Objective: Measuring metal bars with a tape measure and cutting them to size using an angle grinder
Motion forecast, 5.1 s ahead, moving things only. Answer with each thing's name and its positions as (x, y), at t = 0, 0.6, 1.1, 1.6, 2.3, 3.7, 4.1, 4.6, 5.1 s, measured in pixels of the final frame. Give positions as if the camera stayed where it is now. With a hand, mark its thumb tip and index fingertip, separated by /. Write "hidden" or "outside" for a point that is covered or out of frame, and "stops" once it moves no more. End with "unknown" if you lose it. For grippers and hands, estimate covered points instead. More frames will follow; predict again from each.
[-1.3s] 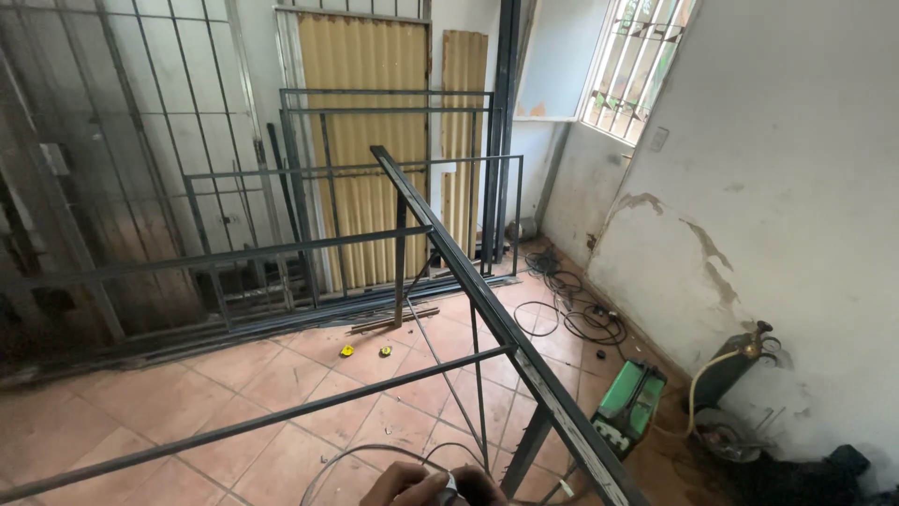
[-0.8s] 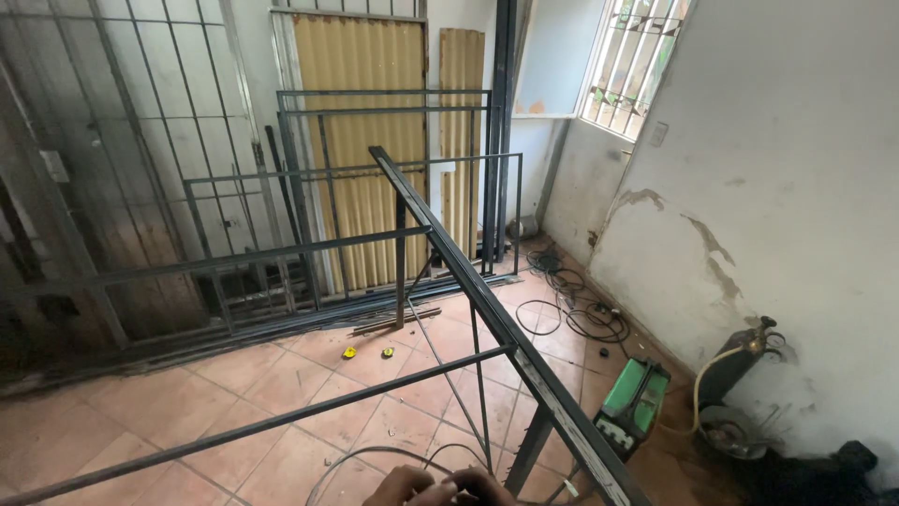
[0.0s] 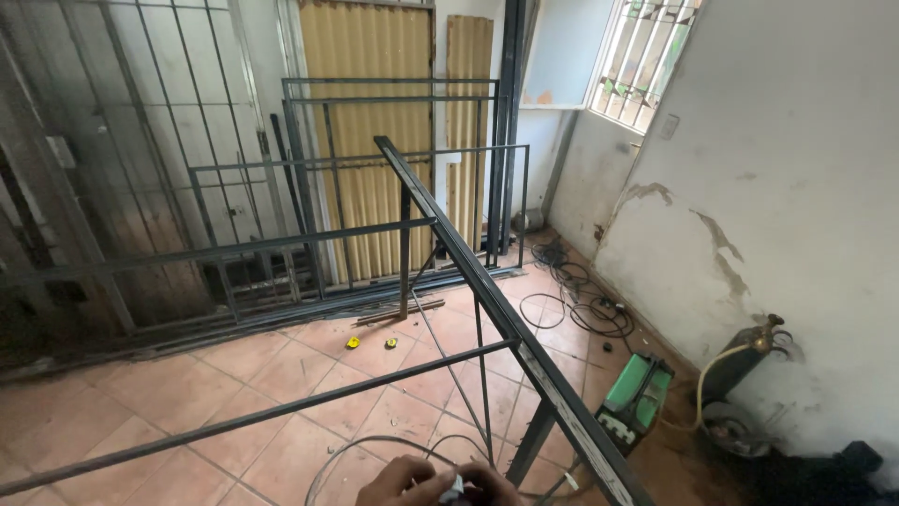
roll of white tape: (452, 489) (459, 495) outside outside hidden outside outside outside outside
left hand: (451, 478)/(434, 490) (456, 481)/(451, 492) outside outside unknown
right hand: (452, 488)/(449, 478) (465, 499)/(462, 480) outside outside unknown

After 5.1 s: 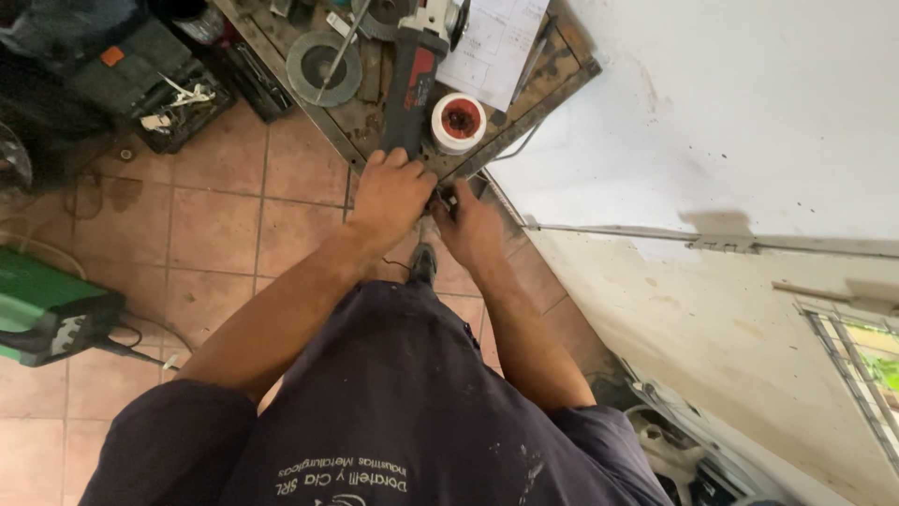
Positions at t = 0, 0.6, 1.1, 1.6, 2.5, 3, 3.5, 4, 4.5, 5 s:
roll of white tape: (441, 198) (432, 196) (429, 204) (429, 199) (425, 204) (425, 203) (423, 205) (418, 205) (421, 205) (428, 202)
left hand: (435, 175)/(422, 184) (446, 173)/(421, 187) (434, 174)/(423, 178) (433, 177)/(428, 175) (440, 188)/(429, 175) (433, 193)/(430, 173) (402, 214)/(397, 207) (403, 200)/(393, 192) (415, 210)/(405, 191) (393, 210)/(389, 195)
right hand: (432, 207)/(448, 197) (438, 198)/(439, 192) (445, 205)/(455, 187) (434, 201)/(449, 189) (430, 191)/(454, 189) (439, 197)/(454, 196) (431, 196)/(449, 197) (432, 199)/(449, 195) (428, 195)/(447, 194) (459, 192)/(465, 191)

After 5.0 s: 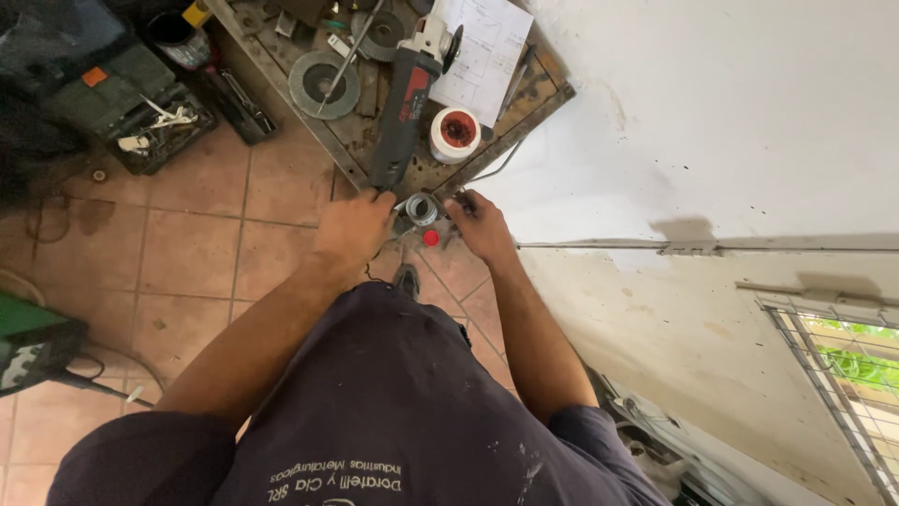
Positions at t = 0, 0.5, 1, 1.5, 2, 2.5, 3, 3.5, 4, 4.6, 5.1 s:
roll of white tape: (421, 209) (421, 209) (421, 209) (421, 209) (421, 209) (421, 204) (421, 199) (420, 195) (427, 193) stops
angle grinder: (409, 104) (409, 104) (409, 104) (409, 104) (407, 71) (412, 67) (317, 134) (307, 253) (325, 259) (408, 218) (381, 258)
left hand: (389, 218)/(384, 204) (384, 210)/(371, 194) (355, 234)/(337, 225) (335, 381)/(327, 377) (432, 125)/(382, 82) (426, 115)/(388, 50) (357, 197)/(287, 136) (369, 303)/(289, 267) (384, 305)/(310, 269) (337, 364)/(332, 348) (353, 473)/(323, 481)
right hand: (450, 202)/(456, 202) (486, 195)/(485, 175) (381, 294)/(378, 295) (331, 439)/(324, 431) (464, 295)/(457, 295) (417, 200)/(407, 183) (419, 204)/(407, 184) (408, 209)/(401, 176) (415, 212)/(411, 170) (413, 235)/(394, 224) (391, 299)/(357, 285)

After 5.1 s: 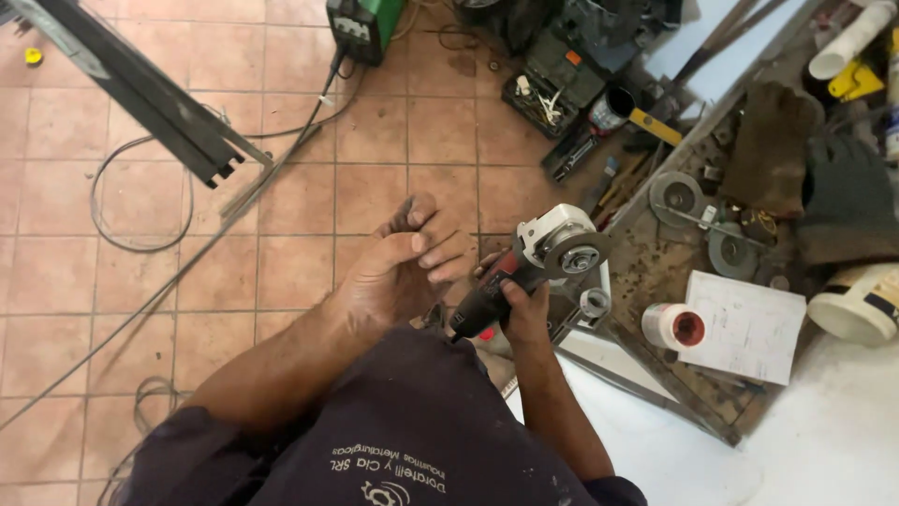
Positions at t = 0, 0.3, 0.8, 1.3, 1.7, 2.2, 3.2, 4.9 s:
angle grinder: (523, 270) (486, 266) (345, 264) (85, 267) outside outside (24, 26) outside
left hand: (425, 245)/(411, 222) (371, 248)/(358, 225) (165, 282)/(153, 261) outside outside outside outside/(42, 92) outside
right hand: (499, 281)/(503, 250) (469, 276)/(472, 248) (361, 269)/(367, 249) (143, 268)/(168, 248) (71, 204)/(96, 182) outside/(7, 90) (91, 12)/(86, 19) outside

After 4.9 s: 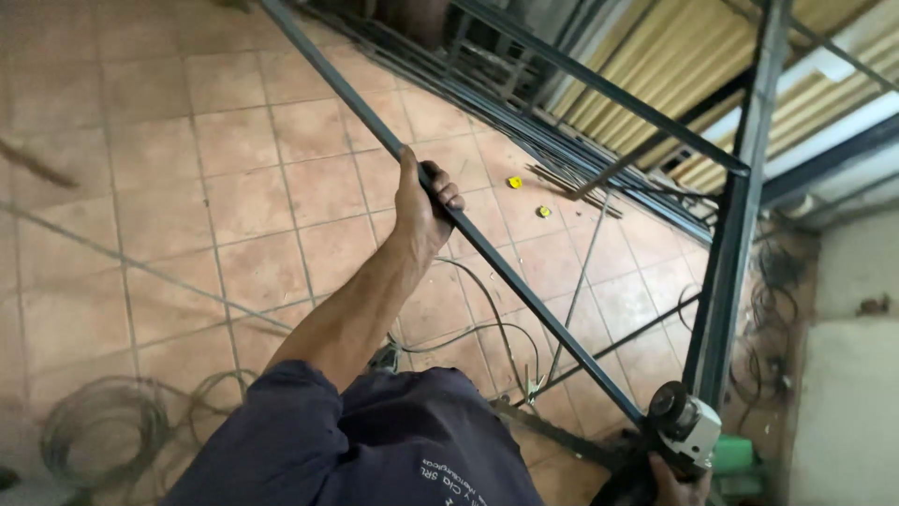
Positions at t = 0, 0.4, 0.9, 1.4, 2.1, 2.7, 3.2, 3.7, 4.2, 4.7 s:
angle grinder: (663, 450) outside outside outside outside outside outside stops
long square metal bar: (442, 201) (502, 245) (557, 330) (622, 382) (624, 422) (618, 421) (619, 417) (611, 415) stops
left hand: (403, 147)/(432, 172) (475, 185)/(489, 211) (502, 198)/(504, 203) (596, 403)/(596, 394) outside outside outside outside stops
right hand: (658, 464)/(694, 459) outside/(700, 503) outside outside outside outside outside outside outside outside

